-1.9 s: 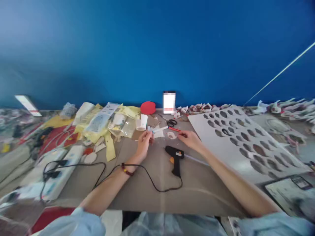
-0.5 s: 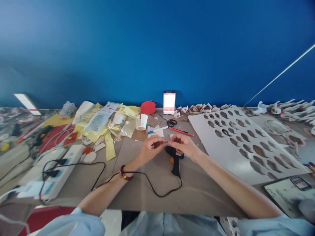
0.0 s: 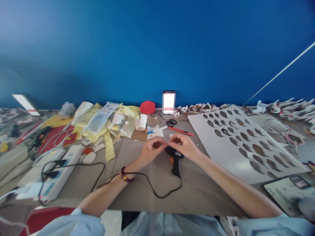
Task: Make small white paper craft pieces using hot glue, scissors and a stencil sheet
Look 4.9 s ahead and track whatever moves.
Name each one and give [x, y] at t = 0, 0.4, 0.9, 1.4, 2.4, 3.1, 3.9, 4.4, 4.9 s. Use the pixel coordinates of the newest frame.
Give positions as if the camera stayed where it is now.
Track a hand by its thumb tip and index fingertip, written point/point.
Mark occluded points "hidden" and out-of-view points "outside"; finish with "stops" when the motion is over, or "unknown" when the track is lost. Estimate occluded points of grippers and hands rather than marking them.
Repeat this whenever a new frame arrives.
white pen with blue cap: [157, 130] [157, 130] [157, 130] [157, 130] [157, 130] [157, 130] [158, 132] [162, 135] [162, 135]
brown cardboard scrap: hidden hidden hidden hidden hidden hidden hidden [145, 133] [151, 128]
left hand: [166, 145]/[166, 145] [167, 145]/[165, 146] [168, 150]/[165, 150] [168, 152]/[165, 153] [152, 135]/[152, 139] [149, 132]/[150, 131] [146, 130]/[148, 128] [150, 131]/[150, 128] [152, 131]/[150, 126]
right hand: [169, 143]/[170, 143] [169, 144]/[170, 144] [167, 148]/[169, 149] [169, 149]/[169, 150] [180, 130]/[179, 135] [178, 132]/[176, 136] [178, 133]/[177, 135] [175, 125]/[173, 124] [171, 124]/[172, 125]

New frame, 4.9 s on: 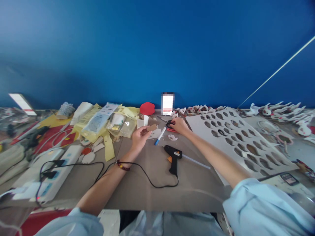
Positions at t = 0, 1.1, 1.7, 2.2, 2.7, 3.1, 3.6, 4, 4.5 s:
black-handled scissors: [169, 123] [175, 142] [173, 143] [173, 143] stops
brown cardboard scrap: [151, 128] [156, 132] [157, 133] [157, 133] [157, 133] [157, 133] stops
left hand: [152, 131]/[150, 127] [159, 136]/[154, 132] [159, 137]/[154, 133] [159, 137]/[154, 133] [158, 135]/[155, 133] stops
right hand: [170, 125]/[171, 126] [169, 143]/[172, 143] [167, 146]/[171, 145] [167, 146]/[172, 146] [167, 147]/[171, 148] [167, 146]/[172, 148] [166, 147]/[171, 148] [166, 147]/[170, 148] [166, 148]/[174, 149]

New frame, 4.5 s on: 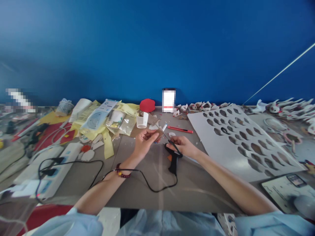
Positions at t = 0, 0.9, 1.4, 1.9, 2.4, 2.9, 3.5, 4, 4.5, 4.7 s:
black-handled scissors: [170, 142] [170, 142] [170, 142] [171, 142] [171, 141] [181, 132] [183, 128] [181, 126] hidden hidden
left hand: [159, 134]/[156, 132] [161, 136]/[158, 134] [163, 137]/[159, 135] [163, 137]/[160, 135] [163, 137]/[160, 135] [153, 133]/[155, 130] [151, 134]/[153, 129] [157, 139]/[158, 136] [155, 138]/[157, 136] [154, 136]/[156, 134]

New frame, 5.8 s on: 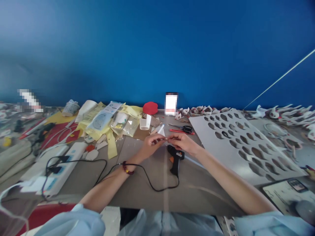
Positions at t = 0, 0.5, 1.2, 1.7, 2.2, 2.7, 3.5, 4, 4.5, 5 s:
black hot glue gun: [176, 157] [175, 157] [175, 156] [179, 141] [183, 137] [183, 145] stops
left hand: [164, 141]/[165, 139] [162, 137]/[163, 136] [159, 135]/[160, 134] [156, 132]/[156, 132] [161, 136]/[161, 135] [163, 139]/[165, 136] [164, 140]/[166, 137] stops
right hand: [168, 140]/[167, 141] [174, 150]/[181, 156] [173, 160]/[180, 167] [181, 147]/[178, 150] [178, 145]/[179, 146] [177, 148]/[175, 148] [178, 149]/[179, 154] stops

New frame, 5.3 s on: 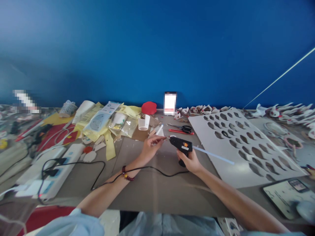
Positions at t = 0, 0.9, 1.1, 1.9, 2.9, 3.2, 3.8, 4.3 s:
black hot glue gun: [183, 146] [183, 146] [183, 147] [184, 146] [174, 154] [172, 155] stops
left hand: [164, 141]/[166, 138] [165, 141]/[165, 138] [165, 141]/[165, 138] [162, 140]/[163, 138] [156, 134]/[156, 133] [157, 133]/[158, 131] [156, 133]/[156, 131] [158, 136]/[159, 133]
right hand: [177, 150]/[179, 156] [177, 150]/[179, 155] [177, 150]/[179, 155] [177, 149]/[178, 153] [174, 151]/[178, 165] [173, 152]/[179, 164] [173, 153]/[180, 162] [173, 136]/[176, 135]

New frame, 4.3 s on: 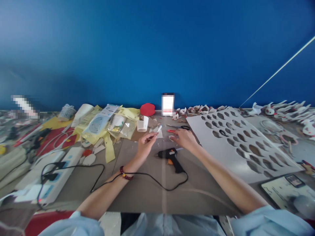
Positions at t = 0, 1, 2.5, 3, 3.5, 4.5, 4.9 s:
small white paper craft piece: [172, 138] [170, 136] stops
left hand: [157, 136]/[158, 134] [160, 139]/[161, 136] [163, 142]/[164, 138] [160, 141]/[163, 134] [165, 146]/[165, 132] [165, 149]/[166, 134] [165, 149]/[167, 136]
right hand: [172, 136]/[175, 136] [169, 136]/[168, 133] [166, 136]/[169, 136] [168, 135]/[169, 134] [168, 136]/[169, 135] [168, 137]/[169, 137] [168, 138]/[168, 137]

